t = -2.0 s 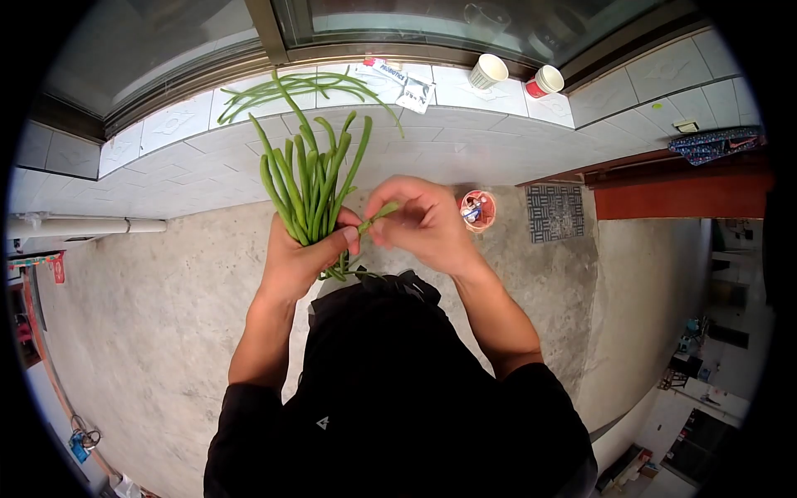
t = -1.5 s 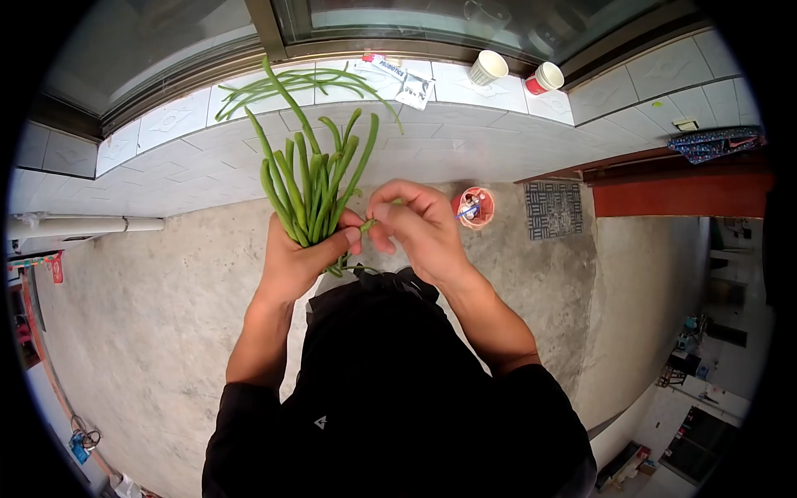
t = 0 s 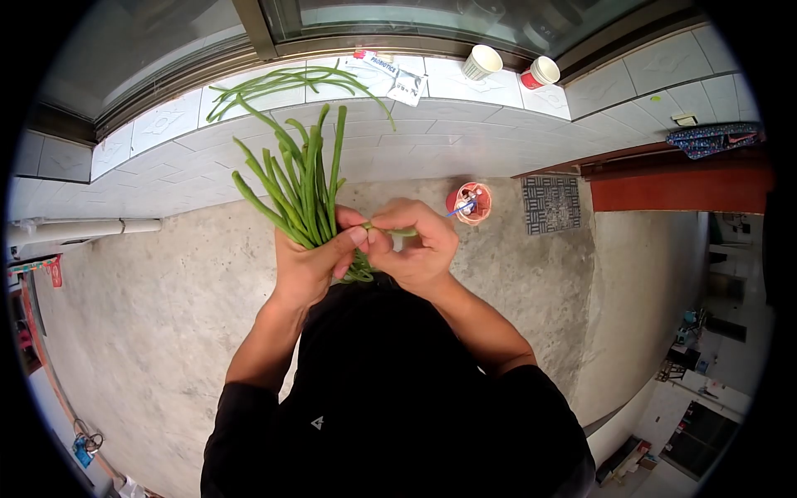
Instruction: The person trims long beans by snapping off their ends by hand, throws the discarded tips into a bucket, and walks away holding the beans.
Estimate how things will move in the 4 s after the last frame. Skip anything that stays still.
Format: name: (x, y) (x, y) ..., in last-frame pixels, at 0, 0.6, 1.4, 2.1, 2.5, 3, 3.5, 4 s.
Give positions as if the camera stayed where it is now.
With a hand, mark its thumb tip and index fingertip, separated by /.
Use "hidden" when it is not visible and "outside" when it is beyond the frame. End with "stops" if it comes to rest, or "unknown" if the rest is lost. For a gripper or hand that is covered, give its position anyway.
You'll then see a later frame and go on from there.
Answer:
bunch of green long beans: (305, 212) (293, 207) (308, 226) (307, 236) (310, 235) (307, 212) (198, 188) (185, 122)
single green long bean: (366, 228) (352, 226) (375, 265) hidden hidden hidden (279, 160) (256, 82)
left hand: (360, 232)/(361, 219) (348, 219)/(348, 204) (353, 253)/(380, 256) (329, 235)/(340, 229) (330, 233)/(338, 224) (346, 216)/(351, 204) (219, 171)/(220, 174) (200, 107)/(201, 108)
right hand: (370, 234)/(379, 224) (392, 231)/(396, 220) (429, 273)/(437, 253) (509, 218)/(514, 209) (511, 224)/(518, 218) (368, 246)/(363, 229) (352, 157)/(351, 151) (309, 63)/(311, 56)

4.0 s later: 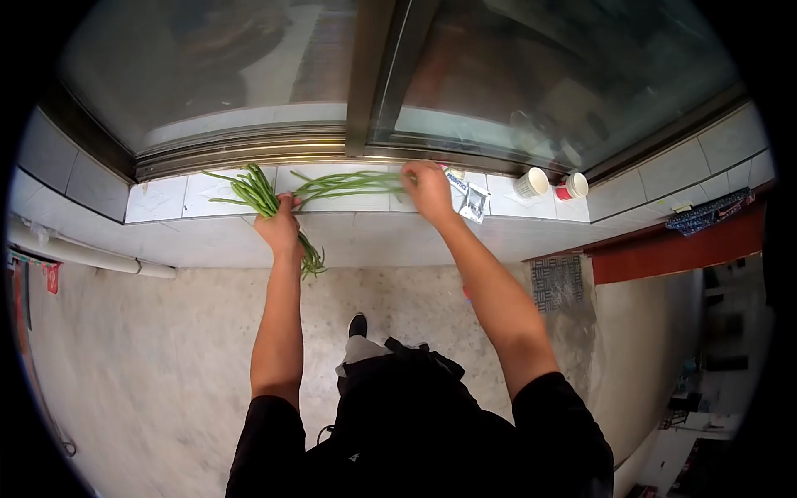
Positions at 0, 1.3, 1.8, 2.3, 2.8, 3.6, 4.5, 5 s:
bunch of green long beans: (269, 207) (335, 177) (340, 171) (333, 176) (330, 175) (326, 174) (340, 171) (338, 174)
left hand: (287, 195)/(289, 196) (353, 177)/(349, 173) (359, 175)/(356, 172) (355, 176)/(355, 174) (353, 174)/(353, 172) (347, 173)/(348, 170) (361, 179)/(358, 177) (359, 180)/(358, 178)
right hand: (405, 177)/(407, 171) (373, 172)/(374, 168) (377, 172)/(376, 166) (366, 173)/(367, 168) (363, 170)/(361, 168) (368, 167)/(366, 165) (373, 174)/(365, 168) (369, 176)/(364, 171)

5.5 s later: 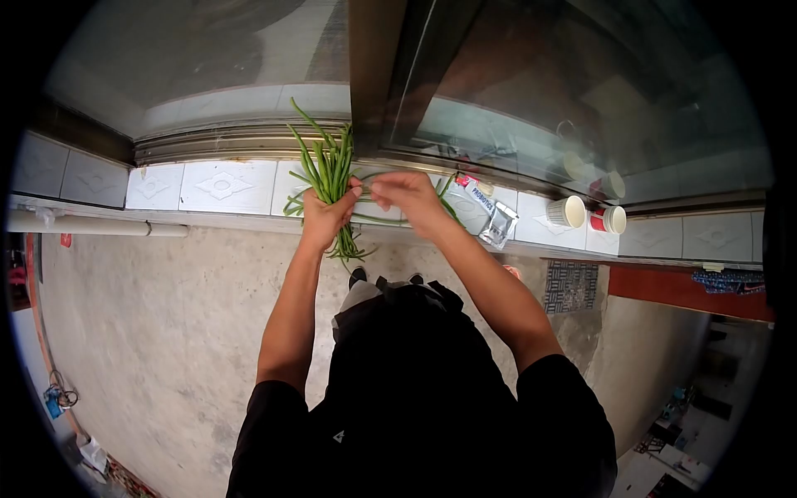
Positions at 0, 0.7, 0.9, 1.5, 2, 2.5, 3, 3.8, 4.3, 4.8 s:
bunch of green long beans: (330, 182) (335, 182) (335, 182) (335, 177) (339, 175) (339, 178) (334, 179) (246, 224) (204, 266) (269, 332)
left hand: (359, 189)/(359, 186) (363, 192)/(363, 186) (363, 191)/(364, 184) (350, 186)/(352, 183) (356, 189)/(356, 187) (356, 191)/(356, 191) (357, 191)/(356, 188) (268, 211)/(274, 216) (189, 247)/(207, 254) (250, 311)/(267, 320)
right hand: (377, 188)/(371, 185) (375, 194)/(372, 176) (366, 194)/(363, 177) (370, 186)/(369, 179) (375, 187)/(370, 181) (368, 191)/(368, 187) (394, 203)/(394, 196) (380, 207)/(382, 201) (399, 200)/(402, 194) (491, 304)/(491, 300)

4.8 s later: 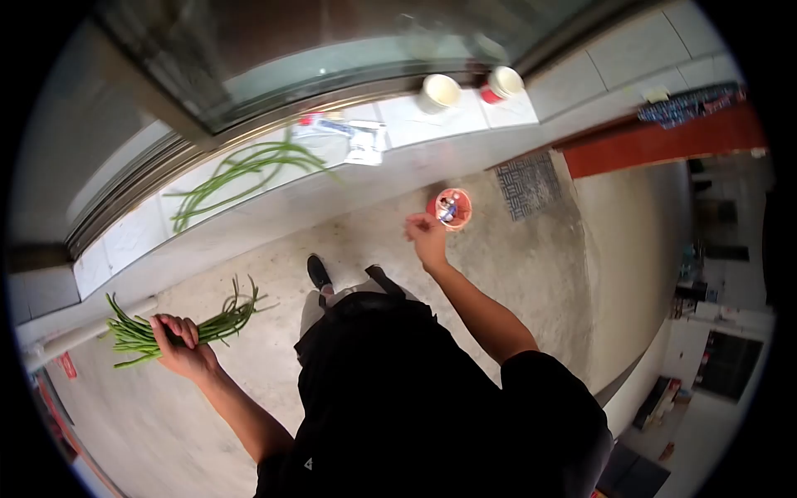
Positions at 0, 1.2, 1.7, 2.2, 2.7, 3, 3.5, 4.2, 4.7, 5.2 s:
bunch of green long beans: (172, 334) (248, 361) (266, 364) (257, 353) (269, 345) (296, 355) (250, 374) (203, 317) (249, 310) (277, 314)
single green long bean: hidden hidden hidden hidden hidden (305, 296) (221, 177) hidden hidden hidden
single green long bean: hidden hidden hidden hidden hidden hidden hidden hidden (288, 312) (359, 281)
left hand: (150, 321)/(165, 323) (246, 350)/(252, 352) (268, 355)/(271, 356) (260, 346)/(262, 347) (275, 337)/(277, 339) (298, 347)/(303, 350) (251, 364)/(261, 368) (223, 328)/(229, 315) (271, 312)/(286, 302) (303, 315)/(311, 310)
right hand: (408, 226)/(407, 221) (385, 280)/(386, 280) (286, 283)/(288, 282) (277, 263)/(275, 258) (287, 296)/(287, 293) (318, 293)/(317, 288) (240, 182)/(241, 179) (217, 323)/(215, 316) (305, 277)/(299, 268) (479, 181)/(470, 185)

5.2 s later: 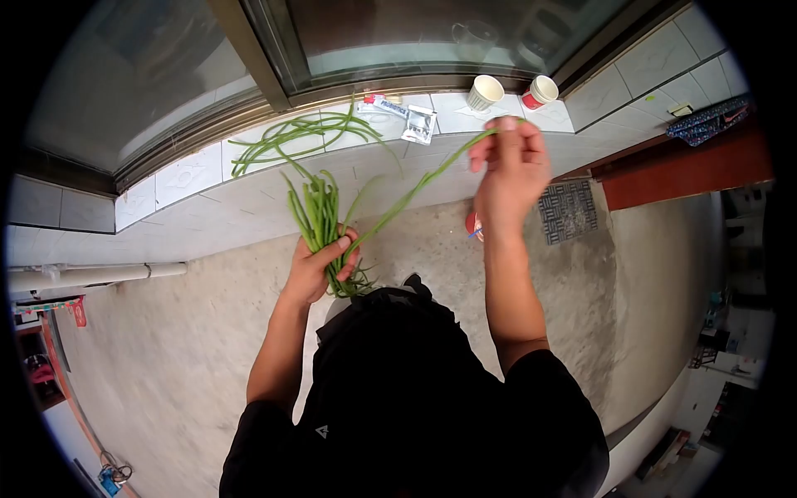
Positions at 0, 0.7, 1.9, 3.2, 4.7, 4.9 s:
bunch of green long beans: (324, 234) (289, 246) (186, 241) (217, 187) (204, 216) (209, 226)
single green long bean: (408, 197) (361, 219) (279, 235) (266, 159) (275, 151) (275, 151)
left hand: (348, 238)/(356, 238) (294, 229)/(303, 239) (206, 218)/(207, 213) (226, 165)/(225, 166) (211, 199)/(218, 202) (227, 216)/(236, 221)
right hand: (510, 120)/(504, 126) (428, 181)/(414, 179) (368, 247)/(364, 242) (308, 128)/(305, 123) (315, 157)/(314, 152) (293, 171)/(292, 167)

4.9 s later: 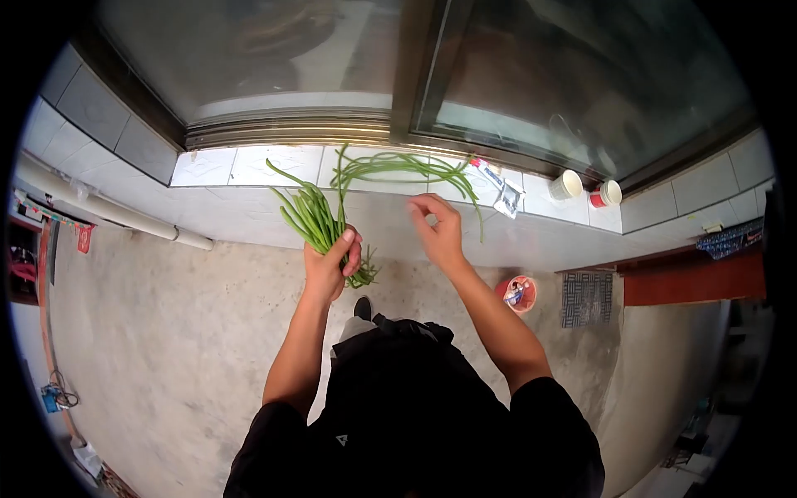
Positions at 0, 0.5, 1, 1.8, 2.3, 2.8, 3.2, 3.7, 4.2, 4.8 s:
bunch of green long beans: (324, 232) (383, 266) (397, 268) (370, 246) (328, 234) (307, 177) (291, 190) (360, 247) (371, 273) (399, 252)
single green long bean: hidden (450, 263) (493, 248) (483, 272) (420, 246) (398, 168) hidden hidden hidden hidden
single green long bean: hidden hidden hidden hidden hidden hidden hidden (396, 224) (519, 248) (474, 271)
left hand: (350, 230)/(355, 238) (406, 267)/(415, 273) (416, 274)/(423, 274) (406, 254)/(411, 238) (365, 230)/(365, 224) (326, 166)/(325, 165) (308, 179)/(311, 179) (386, 254)/(390, 263) (390, 273)/(390, 286) (438, 256)/(444, 244)
right hand: (414, 210)/(414, 206) (462, 247)/(450, 246) (531, 226)/(518, 221) (479, 272)/(472, 267) (471, 269)/(466, 266) (456, 172)/(455, 169) (450, 171)/(452, 166) (399, 220)/(392, 220) (565, 220)/(551, 218) (482, 279)/(466, 284)

